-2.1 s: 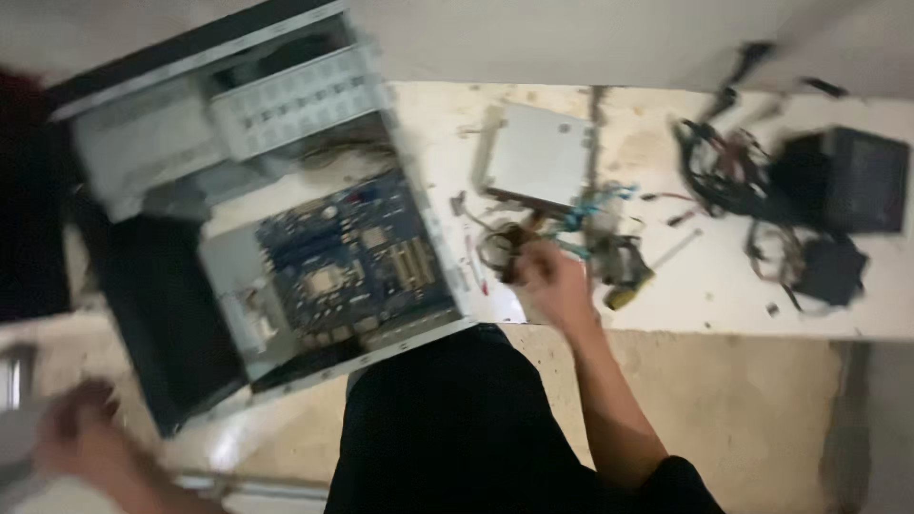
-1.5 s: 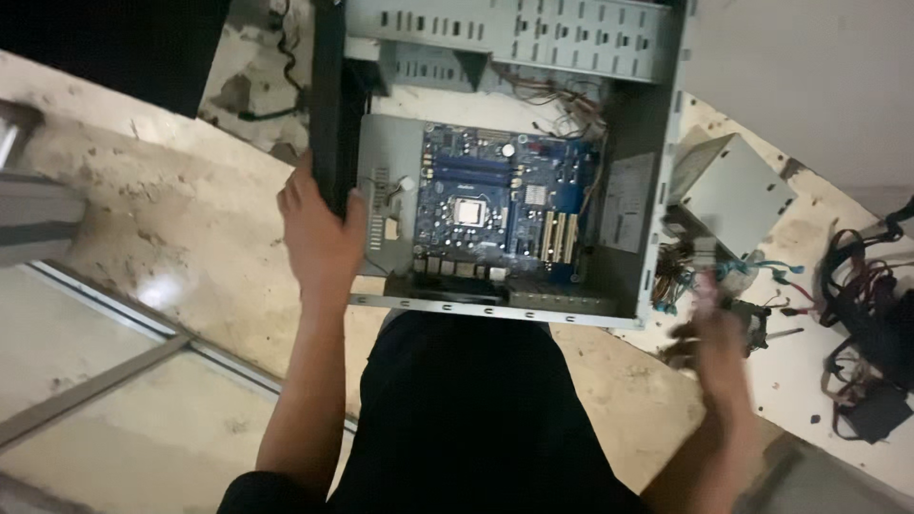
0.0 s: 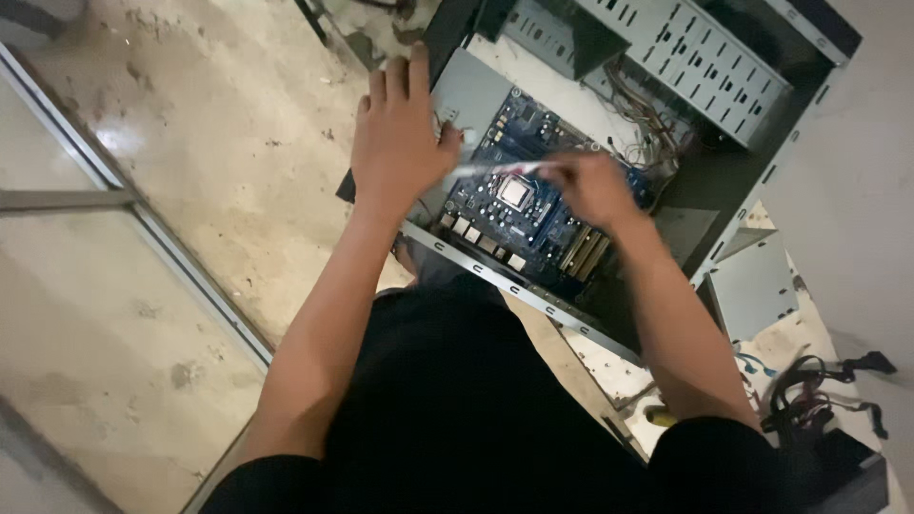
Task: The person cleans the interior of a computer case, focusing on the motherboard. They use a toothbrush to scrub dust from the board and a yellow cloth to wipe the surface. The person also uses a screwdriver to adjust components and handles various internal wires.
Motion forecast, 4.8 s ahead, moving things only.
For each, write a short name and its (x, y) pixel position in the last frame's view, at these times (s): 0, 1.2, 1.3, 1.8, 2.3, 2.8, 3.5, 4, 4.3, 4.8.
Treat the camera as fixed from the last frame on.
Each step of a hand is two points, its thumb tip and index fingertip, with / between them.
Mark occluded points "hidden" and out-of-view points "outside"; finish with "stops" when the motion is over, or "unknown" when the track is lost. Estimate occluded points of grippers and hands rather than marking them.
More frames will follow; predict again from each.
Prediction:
red and white toothbrush: (510, 168) (553, 121) (588, 110) (511, 136) (512, 109) (525, 142) (527, 100) (566, 97) (572, 98) (596, 97)
left hand: (450, 122)/(420, 49) (462, 121)/(420, 51) (458, 121)/(417, 61) (462, 135)/(423, 50) (448, 128)/(420, 51) (452, 122)/(455, 99) (449, 128)/(448, 107) stops
right hand: (544, 175)/(537, 171) (585, 132)/(580, 126) (607, 117)/(612, 133) (547, 145)/(550, 142) (543, 107)/(542, 103) (558, 143)/(546, 138) (553, 116)/(556, 107) (597, 116)/(610, 122) (593, 124)/(596, 132) (610, 117)/(618, 126)

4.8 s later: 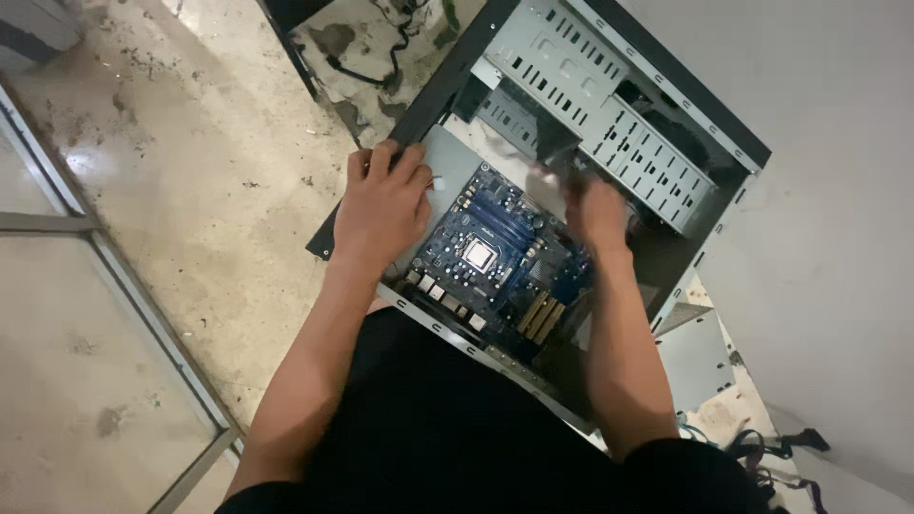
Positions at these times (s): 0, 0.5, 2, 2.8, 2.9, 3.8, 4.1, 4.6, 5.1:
red and white toothbrush: (557, 178) (549, 169) (542, 185) (534, 221) (533, 225) (625, 474) (605, 459) (632, 486) (622, 452)
left hand: (422, 196)/(420, 179) (422, 194)/(421, 179) (423, 193)/(420, 178) (425, 233)/(420, 197) (423, 220)/(414, 187) (421, 203)/(414, 178) stops
right hand: (568, 197)/(575, 205) (575, 200)/(588, 182) (569, 198)/(572, 199) (579, 223)/(561, 231) (541, 220)/(549, 237) (612, 475)/(605, 477) (597, 457)/(589, 469) (604, 469)/(599, 475) (604, 449)/(603, 453)

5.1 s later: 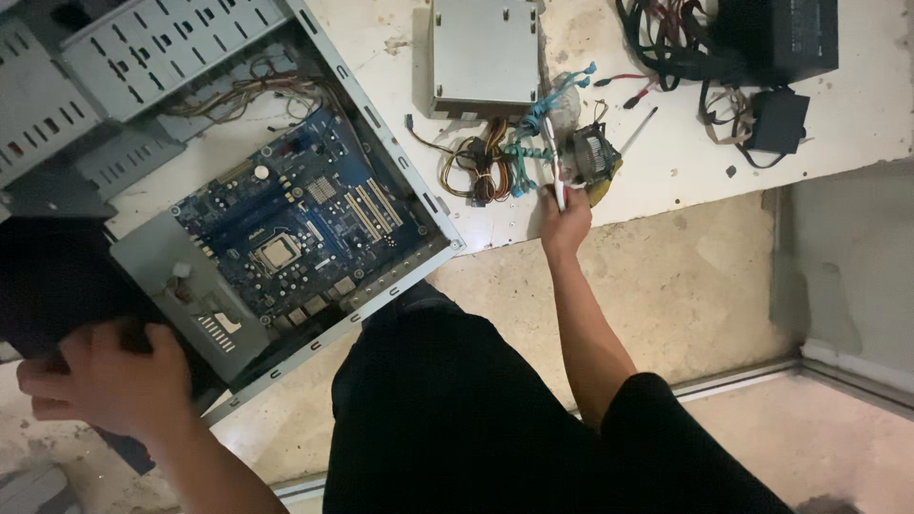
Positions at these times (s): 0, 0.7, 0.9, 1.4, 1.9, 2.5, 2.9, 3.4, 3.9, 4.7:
red and white toothbrush: (556, 171) (534, 164) (473, 210) hidden hidden outside (155, 430) (305, 332) (321, 332) (321, 332)
left hand: (150, 332)/(124, 328) (148, 331)/(126, 326) (138, 334)/(122, 326) (329, 316)/(300, 285) (321, 295)/(315, 288) (67, 369)/(65, 362) (77, 374)/(72, 364) (97, 363)/(85, 357) (87, 362)/(88, 354) (94, 350)/(108, 343)
right hand: (545, 189)/(552, 188) (551, 166)/(557, 169) (533, 184)/(538, 193) (418, 260)/(423, 257) (435, 244)/(433, 252) (472, 222)/(482, 221) (489, 224)/(509, 224) (479, 226)/(503, 217) (484, 226)/(520, 213) (582, 184)/(622, 175)

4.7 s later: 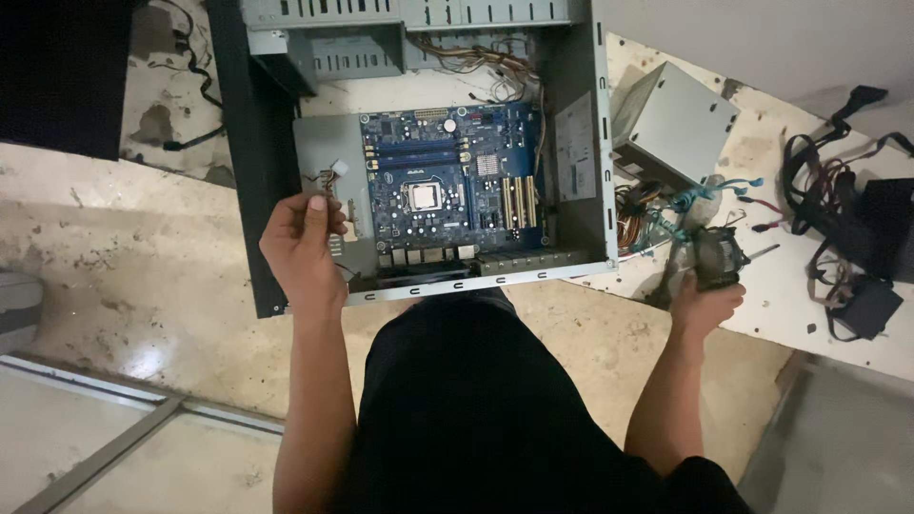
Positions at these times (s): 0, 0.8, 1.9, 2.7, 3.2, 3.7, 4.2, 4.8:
yellow-handled screwdriver: (721, 274) (885, 263) (626, 201) (483, 238) (485, 238) (496, 235) (496, 185) (454, 121)
left hand: (315, 198)/(324, 198) (331, 199)/(333, 192) (333, 206)/(327, 200) (357, 215)/(356, 204) (360, 219)/(357, 209) (372, 225)/(368, 214) (365, 220)/(357, 206) (338, 206)/(297, 180)
right hand: (693, 276)/(735, 286) (865, 283)/(855, 283) (631, 222)/(615, 206) (495, 257)/(487, 230) (498, 259)/(487, 230) (509, 256)/(495, 231) (548, 171)/(553, 155) (489, 87)/(498, 67)

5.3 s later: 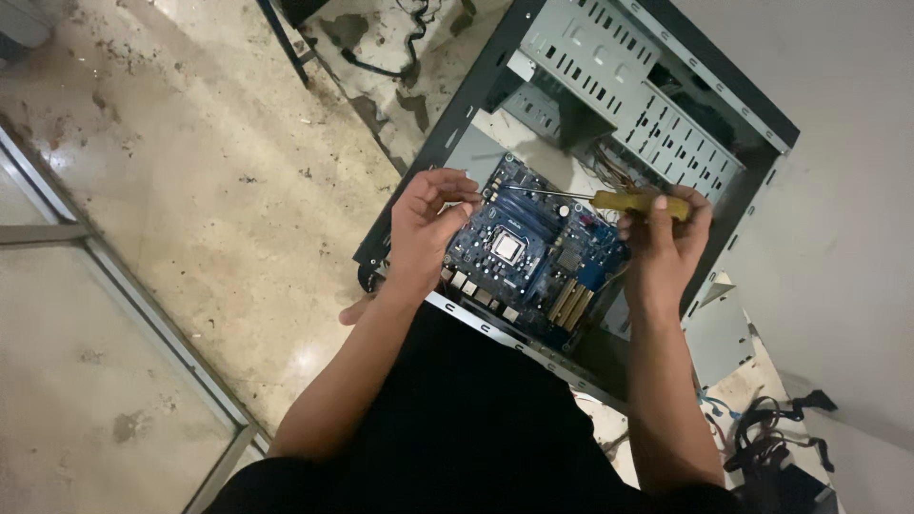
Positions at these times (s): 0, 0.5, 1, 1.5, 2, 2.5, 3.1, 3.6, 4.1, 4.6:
yellow-handled screwdriver: (597, 198) (610, 217) (609, 227) (613, 226) (560, 187) (558, 176) (548, 175) (538, 190) stops
left hand: (472, 201)/(462, 173) (479, 207)/(490, 196) (489, 213)/(486, 204) (492, 216)/(480, 180) (477, 207)/(469, 176) stops
right hand: (665, 198)/(672, 188) (694, 216)/(693, 204) (688, 230)/(687, 218) (696, 234)/(693, 221) (595, 182)/(612, 165) (557, 174)/(570, 159) (544, 177)/(557, 162) (541, 193)/(547, 179) (546, 194)/(554, 175) (544, 186)/(550, 170)

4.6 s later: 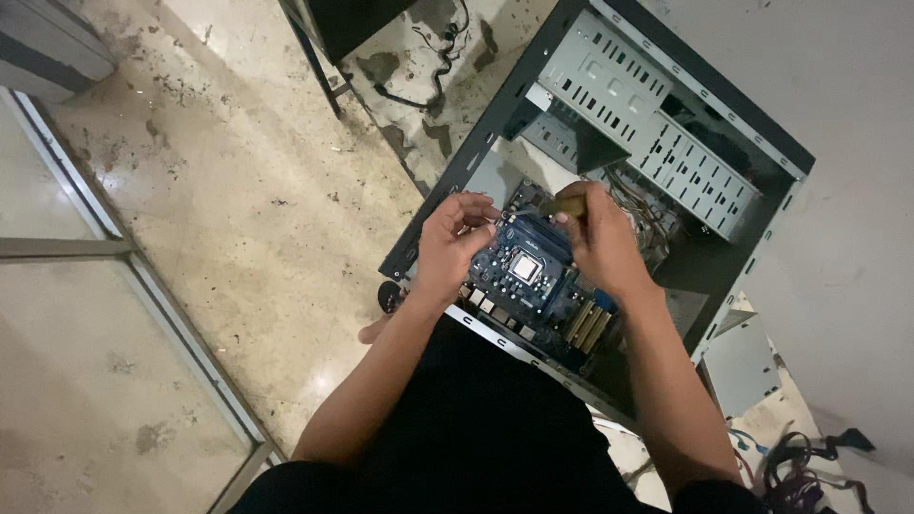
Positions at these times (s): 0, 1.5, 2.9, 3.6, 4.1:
yellow-handled screwdriver: (551, 206) (548, 204) (555, 214) (562, 222) (555, 221)
left hand: (490, 222)/(489, 200) (501, 232)/(503, 212) (504, 243)/(511, 220) (501, 237)/(504, 219) (495, 238)/(503, 217)
right hand: (560, 206)/(565, 191) (535, 215)/(546, 207) (565, 213)/(556, 204) (566, 221)/(560, 182) (550, 215)/(548, 191)

